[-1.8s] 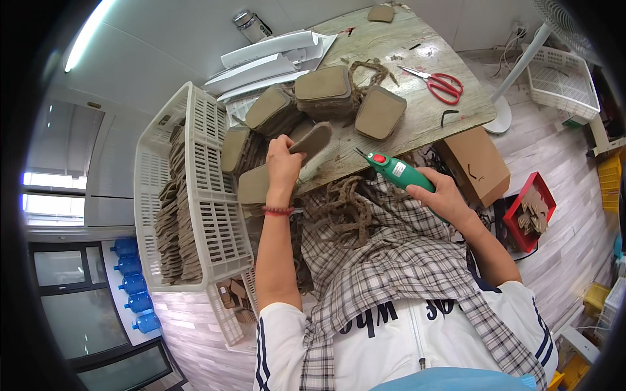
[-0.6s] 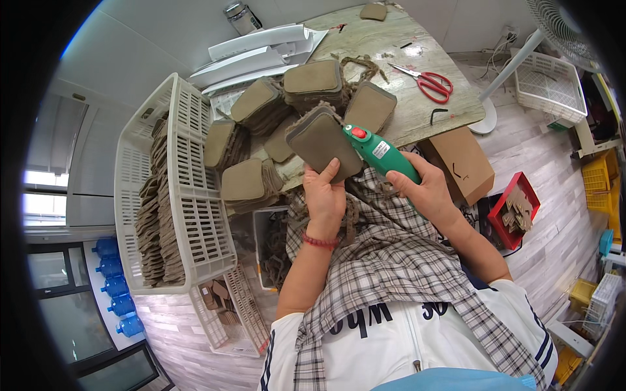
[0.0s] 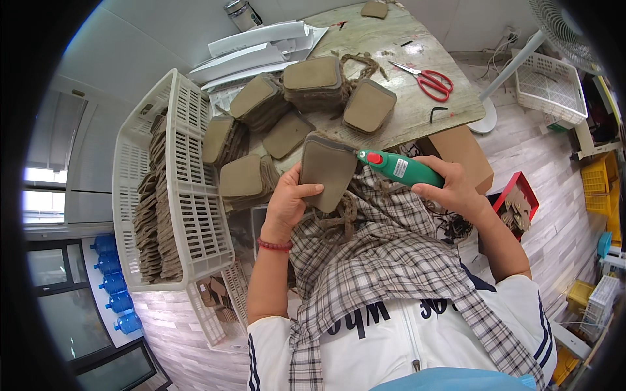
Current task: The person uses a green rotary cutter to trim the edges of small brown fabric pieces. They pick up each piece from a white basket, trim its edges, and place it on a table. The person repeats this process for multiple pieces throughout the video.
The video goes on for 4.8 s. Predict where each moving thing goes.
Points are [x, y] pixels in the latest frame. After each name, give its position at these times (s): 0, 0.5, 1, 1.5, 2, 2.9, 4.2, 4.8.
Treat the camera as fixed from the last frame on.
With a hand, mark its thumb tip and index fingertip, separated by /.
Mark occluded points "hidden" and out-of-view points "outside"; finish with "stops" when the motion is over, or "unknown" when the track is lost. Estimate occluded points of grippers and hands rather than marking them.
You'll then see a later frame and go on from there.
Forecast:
green electric cutter: [401, 169] [387, 178] [387, 185] [384, 192] [369, 190] [385, 170] [383, 172] [383, 154]
brown fabric piece: [327, 171] [335, 191] [320, 203] [316, 202] [325, 211] [234, 176] stops
brown fabric piece: [288, 135] [288, 135] [288, 135] [288, 135] [288, 135] [292, 131] [302, 142] [330, 155]
left hand: [321, 187]/[322, 159] [330, 203]/[333, 178] [309, 203]/[307, 188] [310, 191]/[308, 183] [321, 205]/[322, 195] [283, 142]/[277, 129] [317, 149]/[301, 141] [344, 166]/[332, 151]
right hand: [415, 190]/[414, 163] [398, 200]/[399, 174] [404, 201]/[397, 181] [401, 207]/[396, 185] [384, 205]/[381, 187] [396, 185]/[392, 174] [391, 192]/[393, 173] [392, 176]/[394, 160]

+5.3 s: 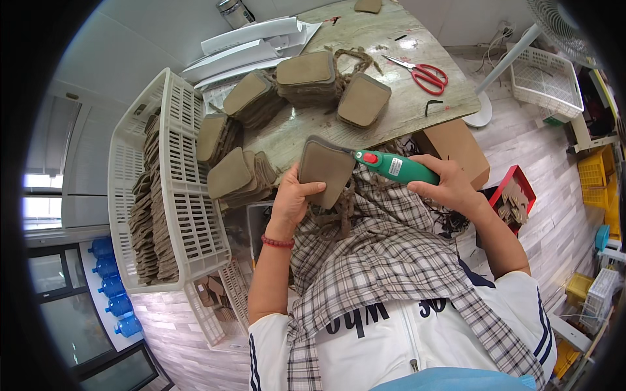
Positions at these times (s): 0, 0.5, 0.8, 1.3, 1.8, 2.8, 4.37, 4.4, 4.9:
green electric cutter: [397, 168] [382, 173] [387, 174] [383, 179] [374, 184] [365, 179] [366, 164] [365, 163] [296, 139]
brown fabric piece: [326, 172] [338, 186] [325, 193] [311, 190] [333, 206] [225, 174] hidden hidden hidden
stack of brown fabric pieces: [241, 177] [241, 177] [241, 177] [241, 177] [241, 177] [241, 177] [254, 189] [252, 187] [99, 158]
left hand: [325, 184]/[321, 160] [338, 200]/[338, 172] [317, 197]/[317, 174] [303, 180]/[300, 172] [327, 195]/[328, 184] [219, 170]/[212, 166] [255, 206]/[245, 166] [255, 207]/[245, 165] [106, 162]/[87, 158]
right hand: [411, 189]/[409, 163] [393, 194]/[394, 169] [402, 189]/[396, 173] [400, 193]/[393, 175] [390, 199]/[386, 179] [381, 194]/[381, 176] [377, 176]/[376, 164] [377, 176]/[377, 164] [312, 156]/[305, 127]

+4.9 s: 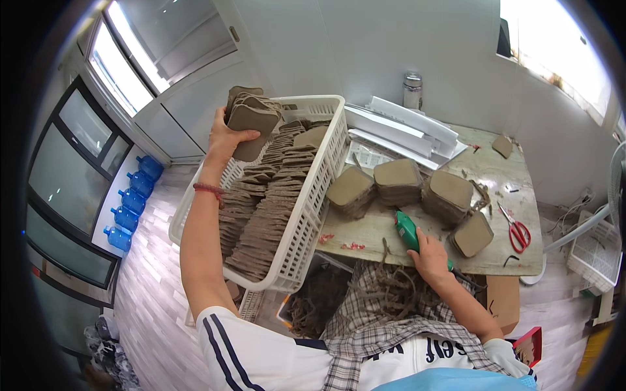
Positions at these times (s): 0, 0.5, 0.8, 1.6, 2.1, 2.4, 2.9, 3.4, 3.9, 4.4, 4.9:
stack of brown fabric pieces: [251, 121] [275, 107] [282, 110] [311, 113] [314, 125] [315, 132] [319, 132] [319, 130] hidden hidden hidden
left hand: [257, 132]/[238, 108] [278, 117]/[266, 98] [282, 119]/[270, 100] [305, 128]/[303, 105] [312, 138]/[315, 119] [309, 139]/[315, 115] [306, 140]/[317, 111] [327, 133]/[321, 112] [296, 114]/[305, 104] [318, 108]/[325, 108] [310, 106]/[314, 96]
right hand: [411, 254]/[421, 229] [372, 132]/[372, 120] [299, 134]/[316, 125] [314, 148]/[312, 143] [306, 136]/[308, 128] [325, 122]/[325, 121] [330, 119]/[326, 112] [352, 113]/[350, 108] [438, 187]/[432, 170] [462, 284]/[463, 274] [438, 273]/[442, 257]

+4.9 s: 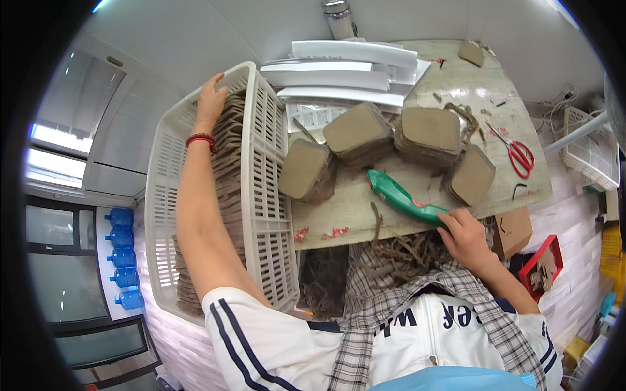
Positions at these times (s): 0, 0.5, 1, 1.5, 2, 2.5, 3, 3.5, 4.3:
green electric cutter: [403, 200] [396, 196] [437, 213] [440, 216] [455, 236] [463, 234] [472, 224] [481, 243] [466, 253]
brown fabric piece: [303, 168] [303, 168] [302, 156] [308, 179] [366, 189] [396, 190] [422, 204] [413, 228] [419, 255]
left hand: [220, 88]/[221, 74] [298, 157]/[295, 152] [305, 167]/[277, 157] [315, 186]/[299, 185] [378, 202]/[363, 184] [407, 206]/[394, 186] [432, 223]/[420, 203] [409, 244]/[397, 220] [414, 269]/[409, 243]
right hand: [443, 232]/[443, 215] [408, 216]/[411, 199] [442, 235]/[451, 223] [444, 238]/[451, 231] [463, 267]/[463, 249] [471, 269]/[471, 250] [481, 261]/[479, 241] [491, 273]/[491, 253] [476, 280]/[477, 263]

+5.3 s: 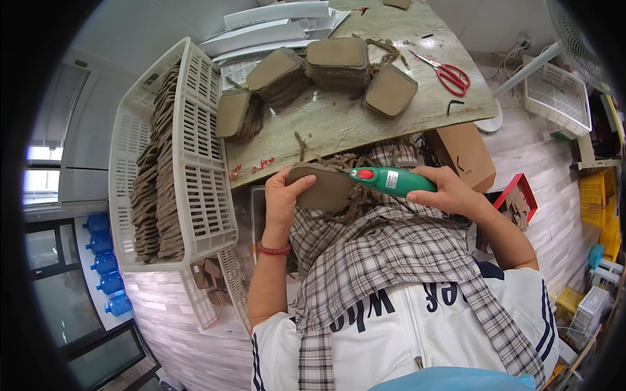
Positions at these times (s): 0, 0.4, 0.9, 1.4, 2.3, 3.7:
green electric cutter: [393, 182] [383, 180] [401, 182] [398, 184] [371, 174] [379, 147]
brown fabric piece: [321, 188] [344, 196] [322, 185] [327, 188] [350, 195] [316, 127]
brown fabric piece: [231, 113] [231, 113] [231, 113] [231, 113] [231, 113] [249, 118]
left hand: [312, 177]/[312, 168] [338, 187]/[340, 178] [310, 176]/[310, 170] [314, 179]/[315, 172] [340, 185]/[342, 178] [258, 123]/[242, 120]
right hand: [410, 198]/[409, 185] [398, 197]/[401, 185] [418, 200]/[415, 179] [414, 201]/[414, 180] [389, 189]/[389, 173] [387, 166]/[389, 151]

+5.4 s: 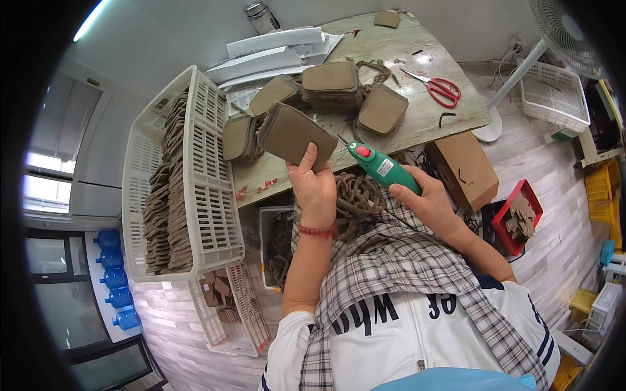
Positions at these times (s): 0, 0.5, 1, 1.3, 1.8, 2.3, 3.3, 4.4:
green electric cutter: [384, 170] [388, 155] [405, 166] [407, 182] [395, 186] [397, 191] [383, 197] [373, 185]
brown fabric piece: [296, 137] [325, 138] [331, 164] [335, 180] [346, 196] [333, 209] [338, 212] [307, 184]
left hand: [312, 145]/[292, 136] [339, 152]/[320, 138] [335, 178]/[327, 153] [331, 194]/[328, 163] [342, 210]/[341, 180] [325, 215]/[325, 195] [333, 207]/[330, 199] [294, 185]/[289, 179]
right hand: [393, 188]/[394, 172] [396, 177]/[396, 160] [415, 185]/[412, 170] [418, 201]/[418, 176] [406, 202]/[405, 184] [409, 200]/[403, 193] [397, 209]/[394, 195] [381, 201]/[382, 186]

